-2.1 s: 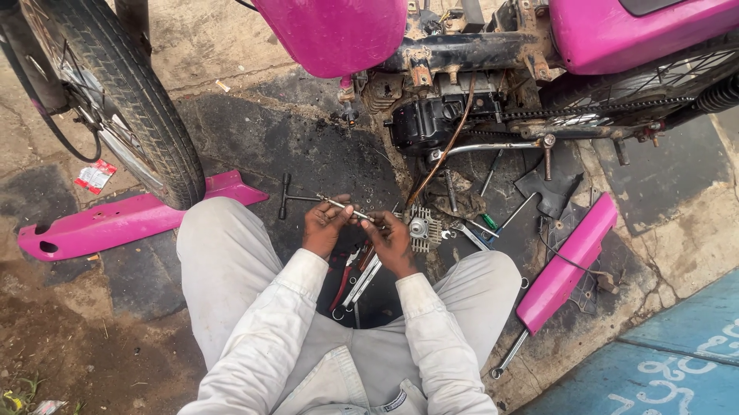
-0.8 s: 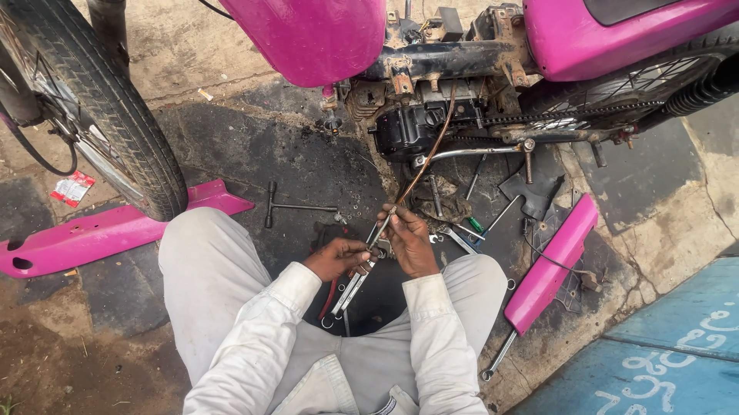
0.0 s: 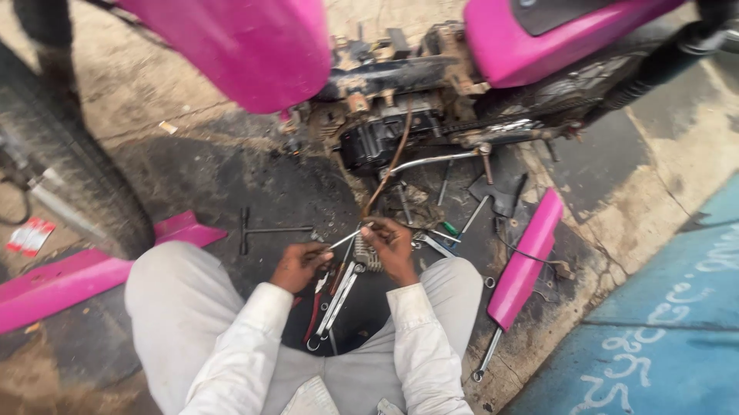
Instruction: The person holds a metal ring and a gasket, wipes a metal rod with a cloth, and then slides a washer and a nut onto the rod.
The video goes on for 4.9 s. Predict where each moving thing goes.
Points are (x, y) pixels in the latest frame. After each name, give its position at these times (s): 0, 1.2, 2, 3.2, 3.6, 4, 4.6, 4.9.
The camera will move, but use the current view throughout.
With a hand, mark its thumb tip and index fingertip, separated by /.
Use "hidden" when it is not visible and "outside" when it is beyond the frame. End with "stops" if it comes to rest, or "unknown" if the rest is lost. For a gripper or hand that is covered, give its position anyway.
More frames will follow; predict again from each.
thin metal rod: (345, 240) (317, 238) stops
left hand: (329, 254)/(330, 247) (283, 225)/(286, 228) (290, 226)/(299, 228) stops
right hand: (362, 231)/(364, 221) (336, 254)/(338, 242) (343, 246)/(346, 243) (338, 252)/(344, 244) (338, 251)/(343, 243) (354, 241)/(343, 254) (347, 249)/(347, 239) (350, 246)/(344, 249)

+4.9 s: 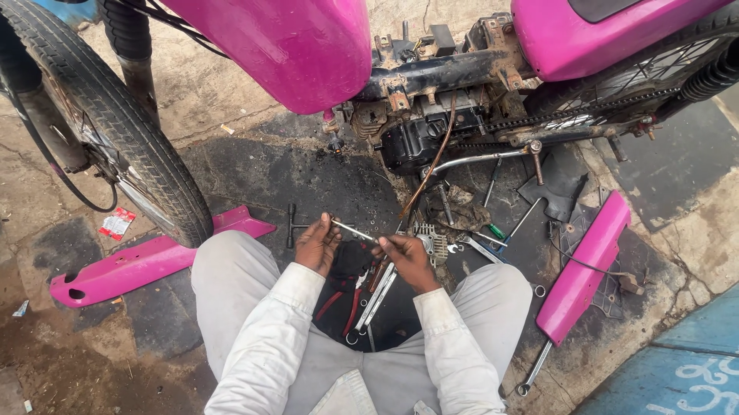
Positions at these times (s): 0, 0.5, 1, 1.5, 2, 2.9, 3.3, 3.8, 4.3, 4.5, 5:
thin metal rod: (354, 232) (354, 249) (367, 246) (363, 222) (345, 221) (346, 226) (346, 224) (345, 225) (349, 225) (348, 226) (352, 222)
left hand: (324, 217)/(331, 219) (337, 223)/(340, 223) (362, 241)/(360, 237) (342, 224)/(345, 211) (342, 225)/(350, 219) (349, 227)/(352, 228) (348, 226)/(352, 226) (348, 227)/(352, 228) (347, 226)/(353, 219) (348, 227)/(350, 226) (347, 224)/(351, 216)
right hand: (382, 241)/(376, 244) (365, 263)/(367, 252) (377, 248)/(375, 234) (380, 240)/(382, 232) (376, 238)/(370, 233) (370, 243)/(370, 235) (372, 241)/(370, 234) (369, 243)/(370, 233) (371, 243)/(369, 238) (369, 244)/(371, 236) (376, 240)/(374, 235)

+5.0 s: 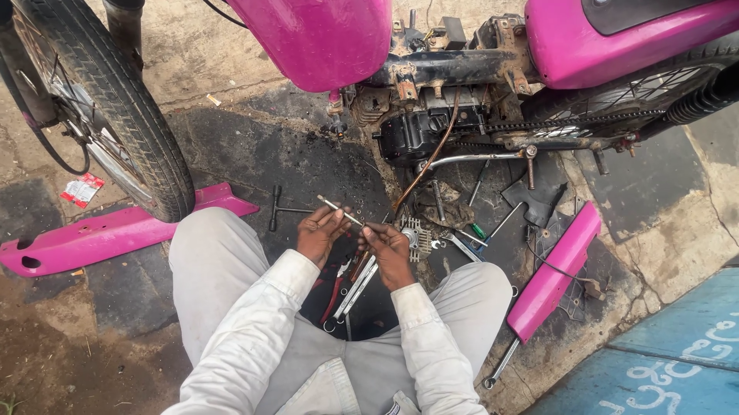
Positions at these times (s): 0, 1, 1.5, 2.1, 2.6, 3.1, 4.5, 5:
right hand: (367, 231)/(364, 226) (370, 231)/(365, 227) (371, 230)/(366, 227) (370, 232)/(366, 227) (373, 226)/(366, 227) (366, 231)/(366, 223) (364, 228)/(367, 218) (373, 209)/(367, 216)

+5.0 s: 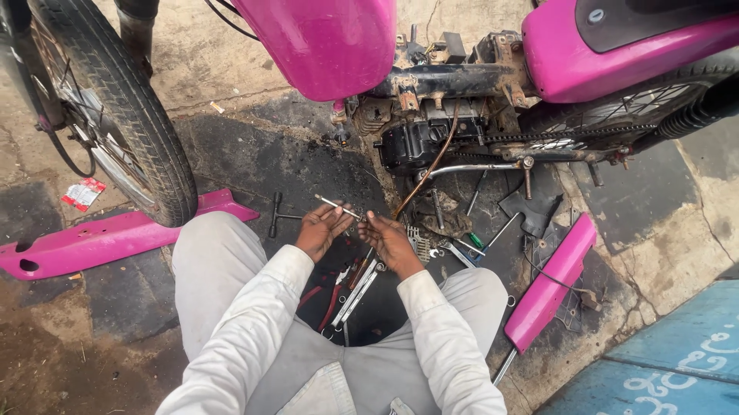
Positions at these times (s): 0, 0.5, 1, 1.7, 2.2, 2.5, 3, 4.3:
thin metal rod: (341, 207) (340, 194) (346, 186) (329, 179) (326, 178) (324, 177) (324, 172) (335, 180)
left hand: (338, 208)/(344, 201) (341, 195)/(344, 190) (346, 185)/(350, 182) (330, 182)/(334, 179) (327, 181)/(329, 179) (325, 177)/(325, 184) (321, 169)/(322, 159) (332, 177)/(331, 181)
right hand: (371, 213)/(365, 220) (372, 202)/(367, 206) (382, 190)/(375, 190) (363, 192)/(362, 183) (364, 185)/(355, 187) (356, 194)/(352, 186) (358, 191)/(349, 191) (369, 193)/(363, 189)

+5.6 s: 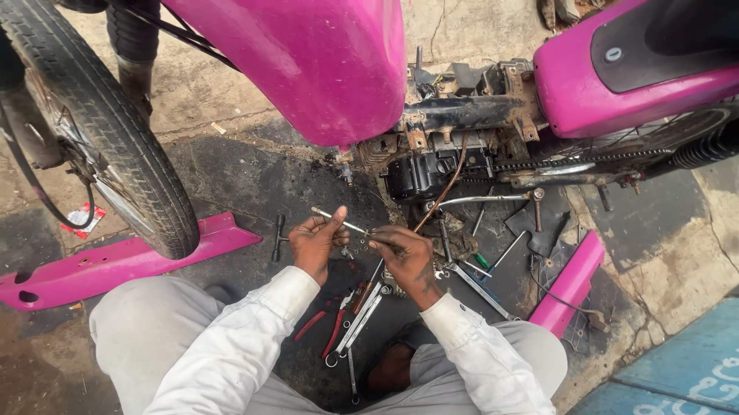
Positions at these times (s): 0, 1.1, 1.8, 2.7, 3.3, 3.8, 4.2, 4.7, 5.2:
thin metal rod: (341, 221) (338, 213) (338, 212) (338, 214) (350, 220) (370, 230) stops
small metal nut: (367, 234) (367, 231) (371, 227) (371, 227) (382, 232) (379, 232) (377, 232) (376, 232) (385, 227)
left hand: (341, 213)/(338, 222) (342, 212)/(340, 210) (343, 210)/(340, 216) (342, 211)/(339, 215) (354, 219)/(353, 222) (356, 219)/(353, 212) (366, 230)/(370, 230) (366, 232)/(370, 229) (367, 234)/(372, 236)
right hand: (373, 243)/(374, 233) (366, 239)/(369, 225) (380, 223)/(370, 230) (385, 224)/(380, 216) (367, 238)/(371, 224) (376, 237)/(377, 223) (378, 241)/(379, 226) (381, 241)/(382, 227) (384, 236)/(384, 224)

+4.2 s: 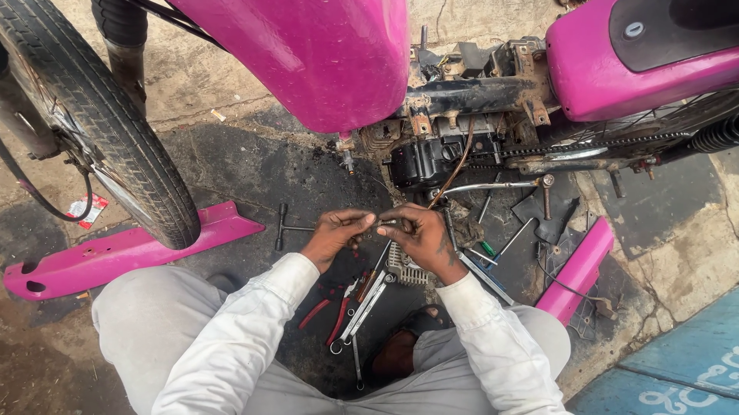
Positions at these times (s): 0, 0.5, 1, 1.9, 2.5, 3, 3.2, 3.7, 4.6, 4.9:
thin metal rod: (372, 222) (370, 223) (373, 223) (334, 201) (341, 208) (339, 213) (336, 211) (337, 221) (309, 262) (306, 261)
black cloth with red dots: (343, 266) (343, 266) (343, 266) (343, 266) (340, 253) (327, 260) (328, 267) (264, 261) stops
left hand: (369, 220)/(373, 220) (369, 221)/(373, 219) (369, 224)/(375, 227) (328, 210)/(329, 210) (336, 214)/(336, 215) (334, 218)/(333, 220) (331, 219)/(329, 220) (331, 228)/(325, 229) (308, 272)/(306, 265) (307, 271)/(304, 261)
right hand: (381, 232)/(382, 216) (383, 231)/(385, 217) (387, 227)/(387, 214) (350, 257)/(344, 253) (356, 255)/(357, 251) (328, 261)/(334, 259) (278, 280)/(285, 269) (318, 291)/(318, 288) (338, 269)/(343, 261) (337, 271)/(342, 259)

